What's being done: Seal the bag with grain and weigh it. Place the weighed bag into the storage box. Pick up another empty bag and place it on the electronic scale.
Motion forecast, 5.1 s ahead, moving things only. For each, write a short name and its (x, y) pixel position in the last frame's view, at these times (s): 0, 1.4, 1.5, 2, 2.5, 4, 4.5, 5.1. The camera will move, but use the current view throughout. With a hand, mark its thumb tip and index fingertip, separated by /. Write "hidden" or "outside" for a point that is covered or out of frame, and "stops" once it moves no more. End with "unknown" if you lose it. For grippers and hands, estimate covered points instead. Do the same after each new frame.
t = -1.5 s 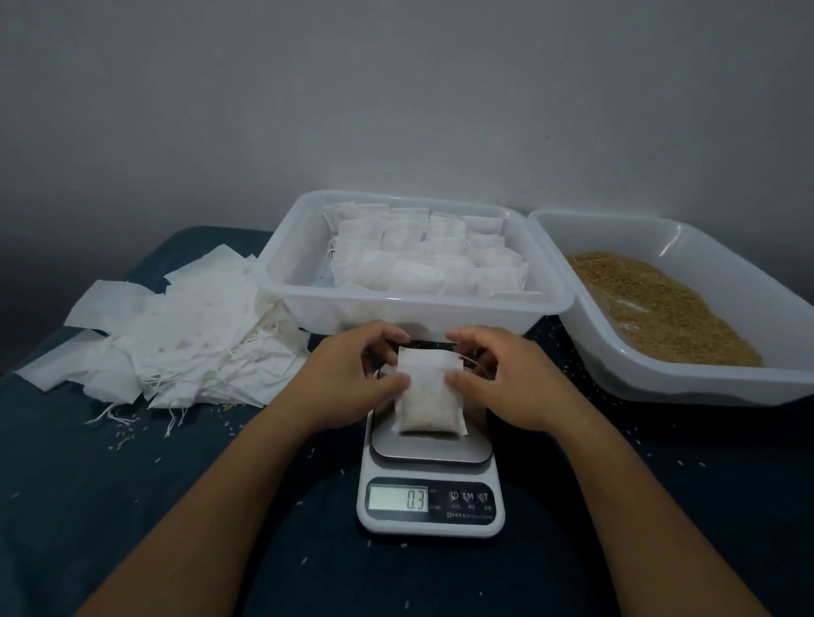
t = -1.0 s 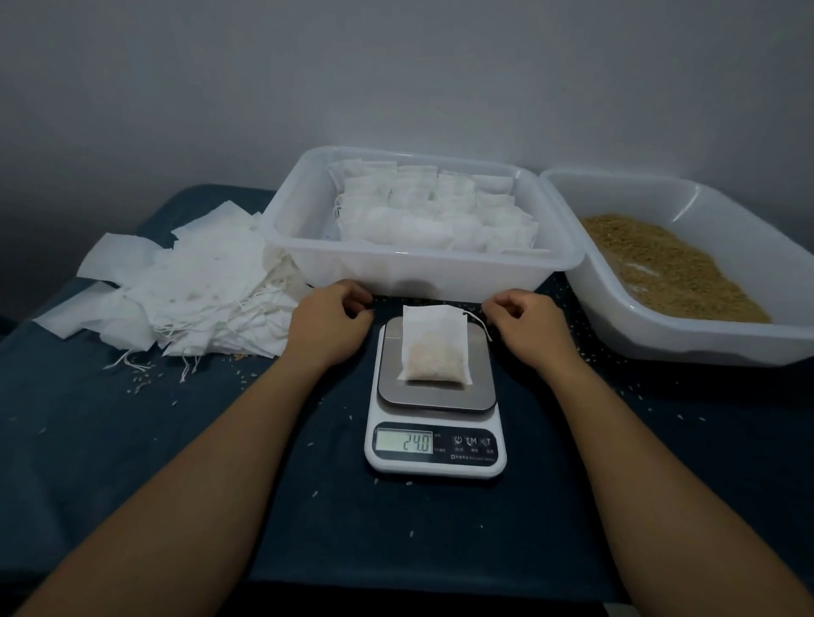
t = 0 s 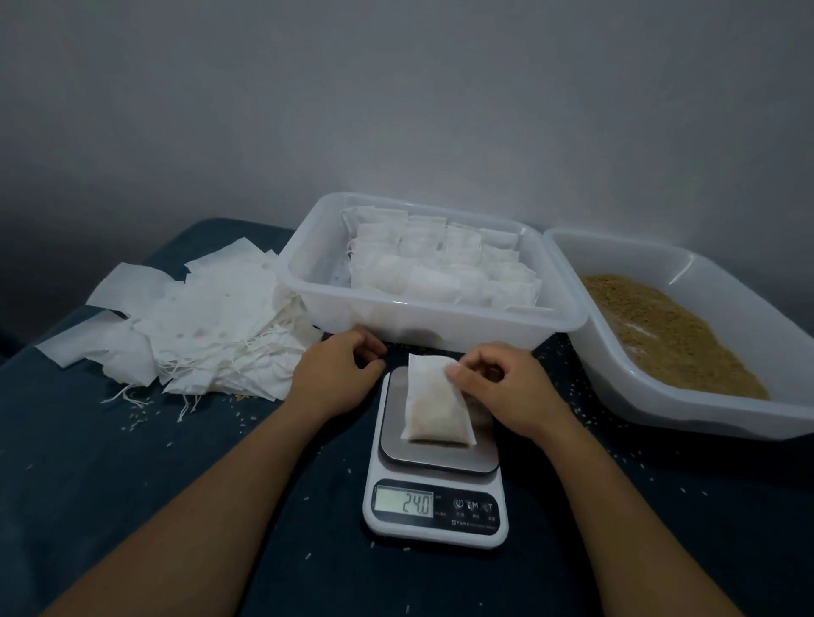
white drawstring bag: hidden hidden hidden hidden hidden (473, 360) (463, 362) (454, 357)
left hand: (383, 361)/(383, 353) (381, 361)/(384, 353) (380, 358)/(385, 348) (280, 301)/(267, 272) (259, 314)/(246, 295) (457, 319)/(472, 323) (462, 333)/(467, 324) (446, 333)/(450, 327)
right hand: (449, 369)/(458, 380) (522, 252)/(527, 240) (537, 259)/(538, 250) (501, 333)/(497, 344) (496, 337)/(492, 353) (475, 333)/(469, 337) (469, 336)/(456, 347) (464, 346)/(468, 343)

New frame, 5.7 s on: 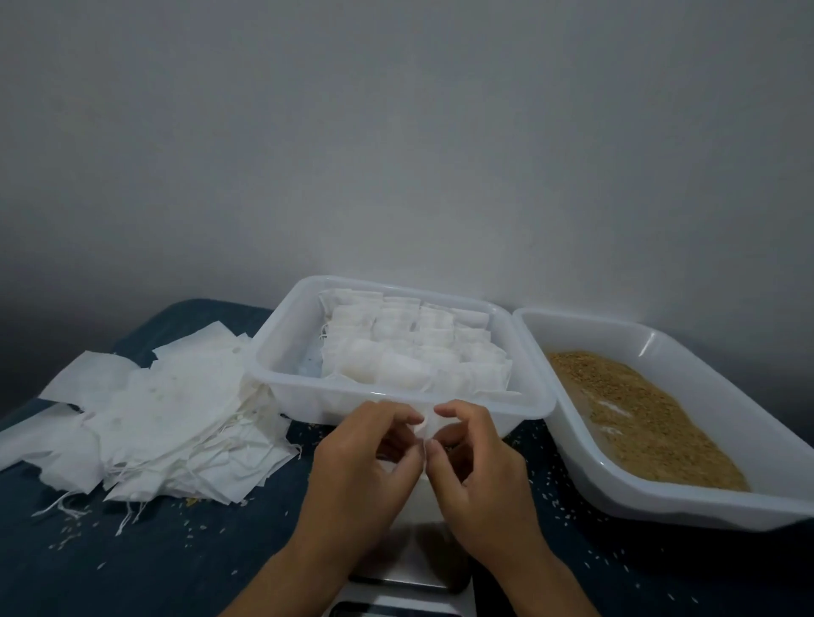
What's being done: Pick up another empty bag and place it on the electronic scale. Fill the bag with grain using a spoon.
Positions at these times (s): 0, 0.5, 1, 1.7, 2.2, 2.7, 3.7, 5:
white drawstring bag: (426, 448) (434, 441) (410, 439) (417, 456) (435, 462) (433, 442) (437, 447) (391, 415)
clear plastic scoop: (600, 415) (600, 415) (600, 415) (600, 415) (600, 415) (604, 410) (610, 403) (504, 345)
left hand: (419, 447)/(421, 420) (435, 448)/(428, 431) (408, 436)/(401, 420) (416, 482)/(432, 442) (440, 494)/(481, 469) (460, 465)/(458, 437) (455, 466)/(461, 438) (414, 423)/(403, 413)
right hand: (426, 444)/(432, 413) (433, 434)/(431, 418) (432, 463)/(411, 435) (441, 450)/(446, 472) (444, 461)/(476, 493) (552, 360)/(550, 361) (635, 401)/(644, 407) (567, 367)/(557, 362)

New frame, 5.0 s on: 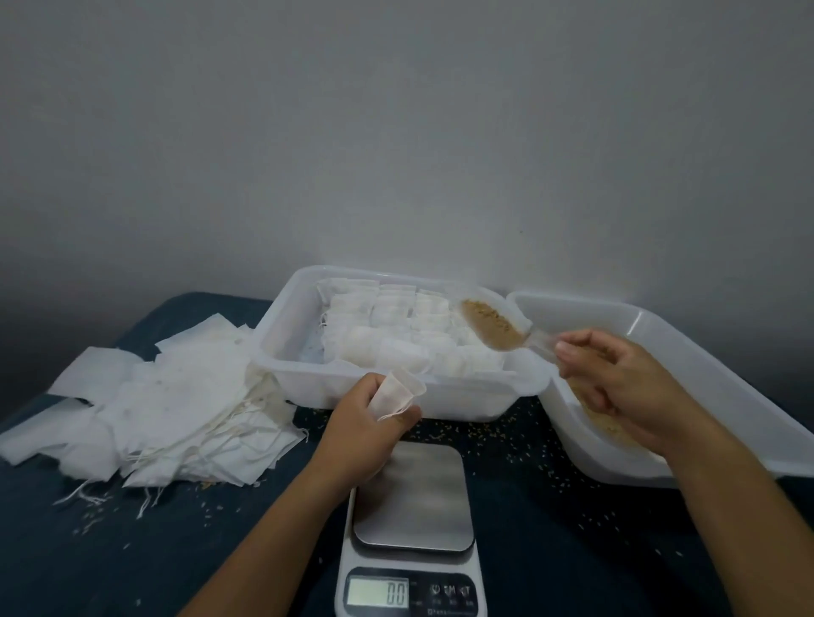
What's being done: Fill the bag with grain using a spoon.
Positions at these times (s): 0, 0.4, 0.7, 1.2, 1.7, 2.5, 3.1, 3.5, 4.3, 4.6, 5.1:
white drawstring bag: (394, 397) (392, 400) (400, 406) (408, 416) (409, 410) (374, 414) (388, 424) (400, 402) stops
clear plastic scoop: (501, 327) (478, 387) (477, 395) (470, 387) (455, 374) (593, 394) (577, 383) (573, 322) (466, 390) (460, 389) (455, 387)
left hand: (417, 404)/(406, 394) (415, 403)/(402, 400) (423, 416)/(407, 407) (433, 428)/(423, 409) (430, 421)/(420, 402) (387, 367)/(413, 366) (431, 406)/(427, 405) (423, 410)/(409, 402) stops
right hand: (560, 346)/(551, 342) (546, 389)/(537, 378) (546, 389)/(533, 375) (534, 357)/(520, 346) (511, 360)/(497, 331) (611, 395)/(631, 403) (585, 385)/(586, 402) (606, 339)/(601, 340) (547, 377)/(526, 366) (544, 373)/(522, 358) (539, 365)/(515, 351)

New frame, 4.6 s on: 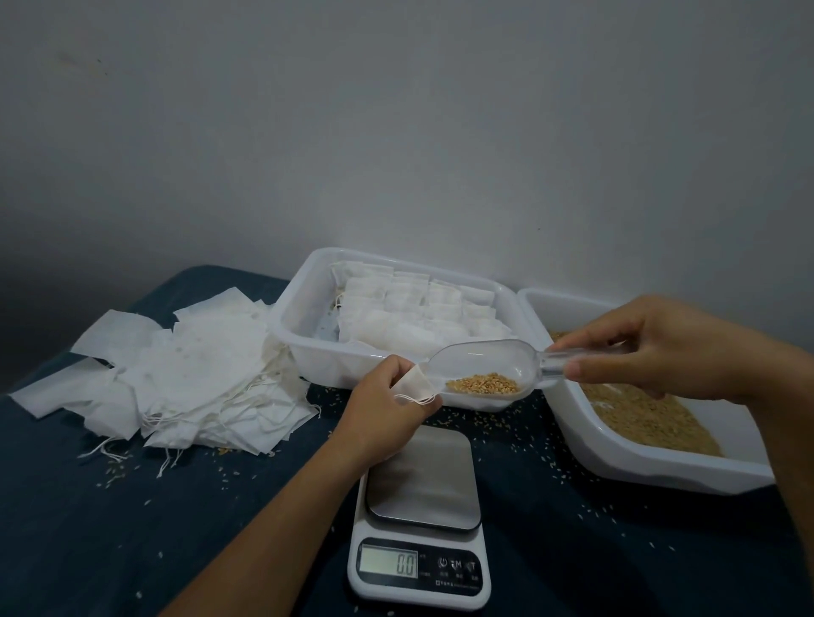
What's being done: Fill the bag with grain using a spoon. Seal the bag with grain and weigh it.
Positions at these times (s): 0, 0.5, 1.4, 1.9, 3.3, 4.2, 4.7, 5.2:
white drawstring bag: (416, 387) (416, 388) (398, 369) (413, 415) (426, 420) (425, 446) stops
clear plastic scoop: (495, 370) (493, 367) (489, 352) (440, 301) (435, 322) (453, 332) (495, 318) (530, 307)
left hand: (438, 397)/(420, 387) (439, 397)/(421, 388) (432, 379)/(422, 377) (446, 376)/(464, 393) (422, 411)/(426, 404) (392, 392)/(387, 393) (349, 366)/(332, 378) (390, 390)/(380, 391)
right hand: (570, 363)/(547, 348) (568, 354)/(542, 341) (561, 390)/(539, 367) (442, 397)/(441, 378) (444, 413)/(489, 417) (462, 396)/(496, 416) (488, 379)/(517, 404) (531, 347)/(540, 338)

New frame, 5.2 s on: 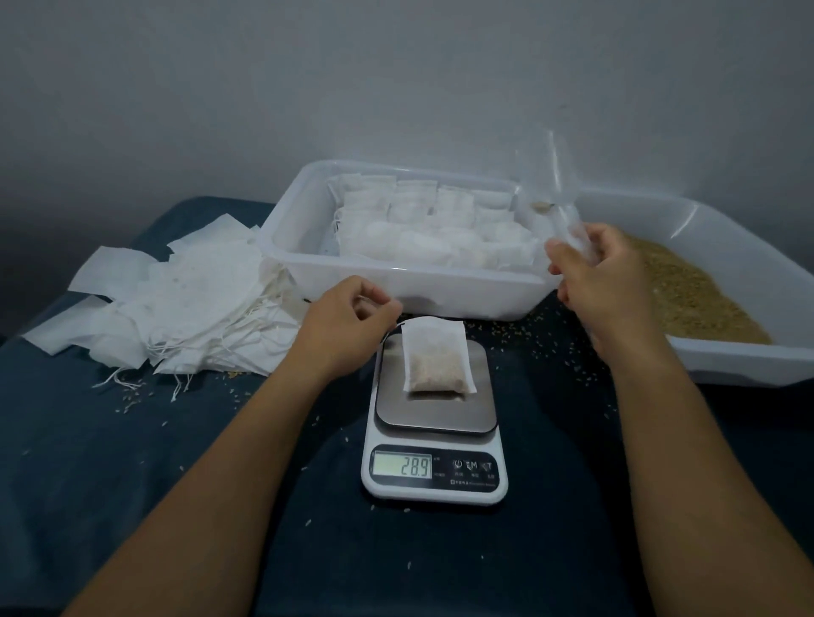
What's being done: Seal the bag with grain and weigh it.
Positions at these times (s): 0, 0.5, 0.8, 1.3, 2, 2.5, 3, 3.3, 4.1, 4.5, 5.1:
white drawstring bag: (436, 356) (436, 356) (436, 356) (439, 362) (483, 240) (590, 182) (640, 192) (628, 199) (625, 205) stops
clear plastic scoop: (549, 191) (620, 283) (614, 278) (634, 288) stops
left hand: (396, 303)/(385, 305) (411, 325)/(400, 307) (413, 325)/(402, 307) (394, 301)/(384, 298) (469, 250)/(467, 250) (580, 194)/(572, 181) (631, 203)/(627, 187) (617, 208)/(614, 193) stops
right hand: (551, 240)/(562, 231) (620, 288)/(641, 314) (621, 286)/(640, 299) (408, 311)/(432, 325) (485, 189)/(494, 206) (618, 163)/(591, 182) (697, 163)/(643, 211) (700, 164)/(646, 222) (688, 179)/(638, 228) (674, 182)/(635, 240) (677, 183)/(635, 236)

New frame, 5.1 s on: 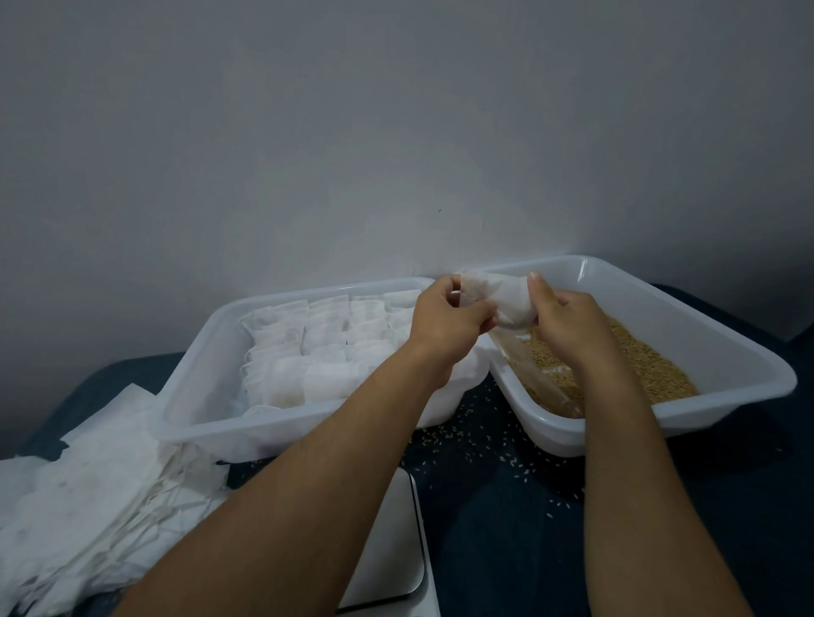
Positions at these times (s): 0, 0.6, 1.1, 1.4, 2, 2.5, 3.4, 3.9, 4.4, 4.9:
white drawstring bag: (497, 298) (496, 300) (497, 297) (470, 343) (354, 426) (358, 506) (374, 498) (374, 498) (363, 510) (316, 449)
left hand: (493, 306)/(485, 290) (494, 308)/(488, 292) (497, 316)/(481, 299) (478, 379)/(474, 352) (362, 434)/(355, 410) (341, 513)/(340, 468) (282, 464)/(275, 457) (287, 469)/(282, 459) (290, 459)/(288, 454) (344, 495)/(336, 441)
right hand: (533, 270)/(523, 317) (527, 273)/(529, 328) (511, 273)/(510, 285) (450, 318)/(452, 311) (360, 411)/(372, 424) (358, 501)/(339, 431) (415, 424)/(414, 437) (409, 430)/(409, 439) (356, 466)/(356, 475) (315, 451)/(318, 444)

